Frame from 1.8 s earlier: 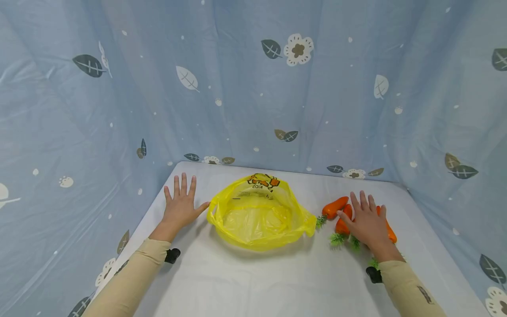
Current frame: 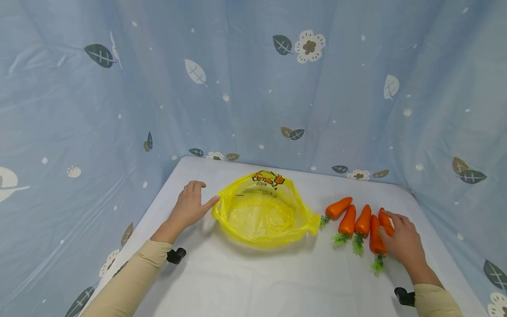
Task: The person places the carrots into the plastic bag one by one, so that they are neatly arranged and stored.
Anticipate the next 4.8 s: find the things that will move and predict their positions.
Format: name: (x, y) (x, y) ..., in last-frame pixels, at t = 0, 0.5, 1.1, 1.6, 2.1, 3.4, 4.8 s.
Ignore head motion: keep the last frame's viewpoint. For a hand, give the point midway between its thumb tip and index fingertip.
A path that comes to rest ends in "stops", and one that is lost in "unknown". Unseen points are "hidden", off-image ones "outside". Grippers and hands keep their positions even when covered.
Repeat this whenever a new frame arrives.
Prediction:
left hand: (207, 194) (214, 193) (223, 197) (225, 202) (226, 203) stops
right hand: (385, 223) (393, 232) (392, 235) (389, 234) (389, 234) (396, 234) (396, 228)

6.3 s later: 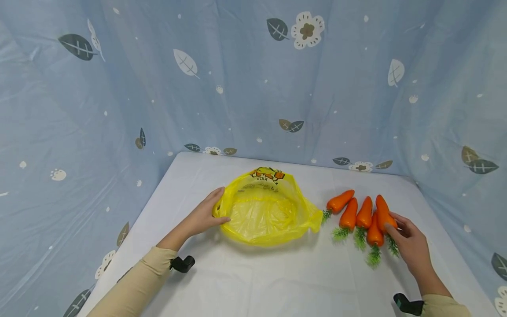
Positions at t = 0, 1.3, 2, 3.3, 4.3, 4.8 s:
orange toy carrot with green leaves: (384, 215) (372, 213) (367, 212) (355, 212) (350, 210) (345, 209)
right hand: (389, 221) (377, 219) (372, 218) (361, 218) (357, 218) (353, 218)

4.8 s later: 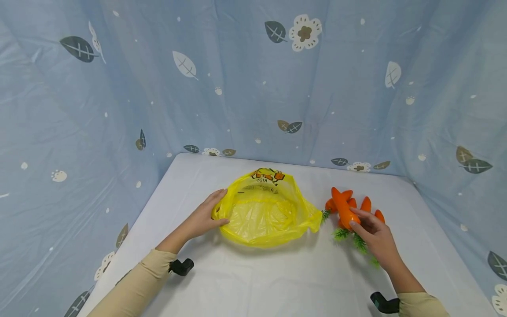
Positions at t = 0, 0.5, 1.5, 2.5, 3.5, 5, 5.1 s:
orange toy carrot with green leaves: (344, 209) (339, 209) (331, 209) (323, 207) (313, 206) (297, 202) (295, 203)
right hand: (351, 218) (347, 218) (339, 218) (332, 215) (322, 213) (303, 208) (301, 208)

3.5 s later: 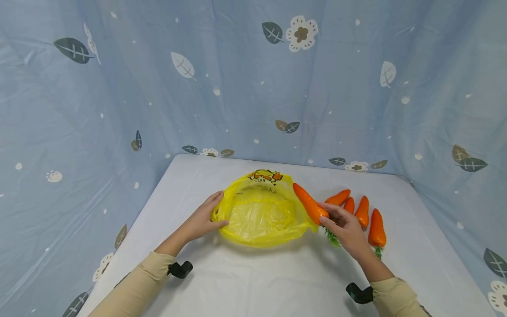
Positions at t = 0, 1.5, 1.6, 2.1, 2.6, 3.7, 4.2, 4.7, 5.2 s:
orange toy carrot with green leaves: (311, 205) (295, 202) (293, 202) (284, 202) (280, 202) (275, 201) (271, 201) (268, 201) (264, 202)
right hand: (320, 212) (300, 208) (299, 208) (291, 207) (285, 207) (278, 205) (273, 205) (269, 204) (263, 204)

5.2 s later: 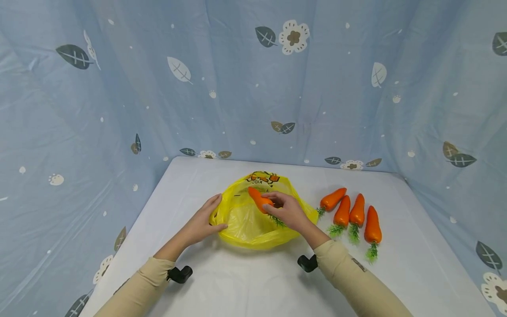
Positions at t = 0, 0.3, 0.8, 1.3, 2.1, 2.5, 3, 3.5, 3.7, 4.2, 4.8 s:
orange toy carrot with green leaves: (261, 201) (258, 201) (255, 202) (253, 203) (244, 206) (234, 211) stops
right hand: (260, 203) (257, 204) (253, 203) (250, 203) (241, 209) (234, 217) (233, 217) (229, 216) (229, 216) (232, 215) (240, 214)

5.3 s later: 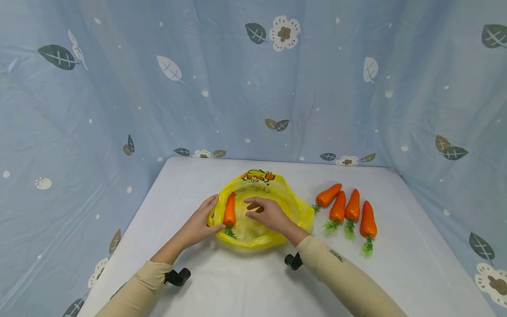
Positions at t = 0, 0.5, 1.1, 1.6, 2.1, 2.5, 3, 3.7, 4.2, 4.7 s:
right hand: (242, 210) (248, 208) (255, 204) (262, 206) (269, 203) (277, 202) (287, 199) (301, 198) (309, 200) (316, 203)

